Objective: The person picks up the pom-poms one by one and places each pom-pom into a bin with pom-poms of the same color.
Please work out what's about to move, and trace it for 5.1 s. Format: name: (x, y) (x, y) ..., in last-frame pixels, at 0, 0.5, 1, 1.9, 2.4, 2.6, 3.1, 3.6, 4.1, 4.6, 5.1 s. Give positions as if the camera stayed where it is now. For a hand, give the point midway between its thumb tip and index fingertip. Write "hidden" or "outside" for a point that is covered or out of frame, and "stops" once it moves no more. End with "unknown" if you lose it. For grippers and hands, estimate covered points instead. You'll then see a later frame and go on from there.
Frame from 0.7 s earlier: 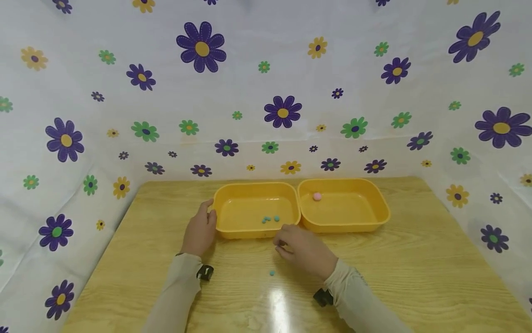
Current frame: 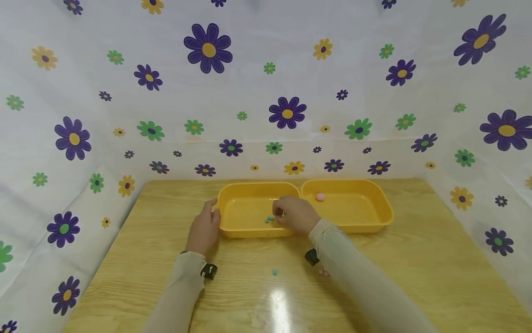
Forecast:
right hand: (277, 216) (272, 219) (274, 213) (290, 239) (277, 267) (275, 271) (280, 270) (280, 270) (280, 270) (282, 267) (280, 218)

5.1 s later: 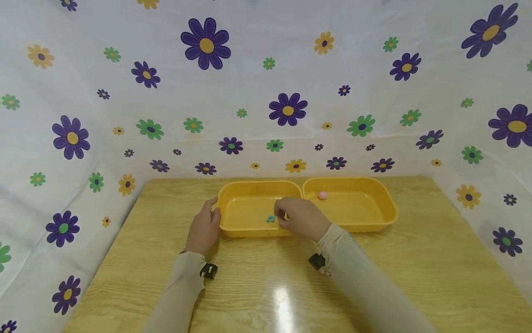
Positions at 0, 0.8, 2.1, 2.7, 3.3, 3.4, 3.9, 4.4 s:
yellow plastic bin with teal pom-poms: (261, 208) (261, 208) (261, 208) (261, 208) (258, 208) (255, 208) (234, 206) (232, 206)
left hand: (221, 201) (221, 201) (221, 202) (221, 202) (218, 201) (215, 201) (195, 199) (190, 199)
right hand: (280, 217) (267, 216) (319, 224) (324, 226) stops

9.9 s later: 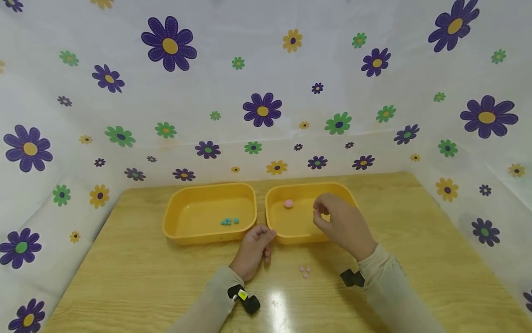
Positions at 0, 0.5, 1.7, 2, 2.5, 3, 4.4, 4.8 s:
right hand: (316, 211) (317, 209) (314, 212) (314, 212) (314, 211) (315, 210) (304, 204) (299, 214)

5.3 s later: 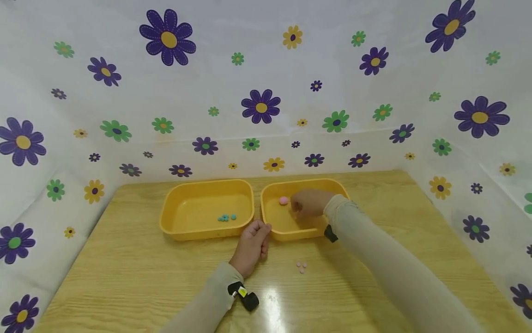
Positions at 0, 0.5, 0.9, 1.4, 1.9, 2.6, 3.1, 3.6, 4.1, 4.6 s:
right hand: (297, 213) (304, 208) (300, 226) (304, 257) (304, 263) (303, 261) (303, 260) (303, 257) (300, 247) (306, 216)

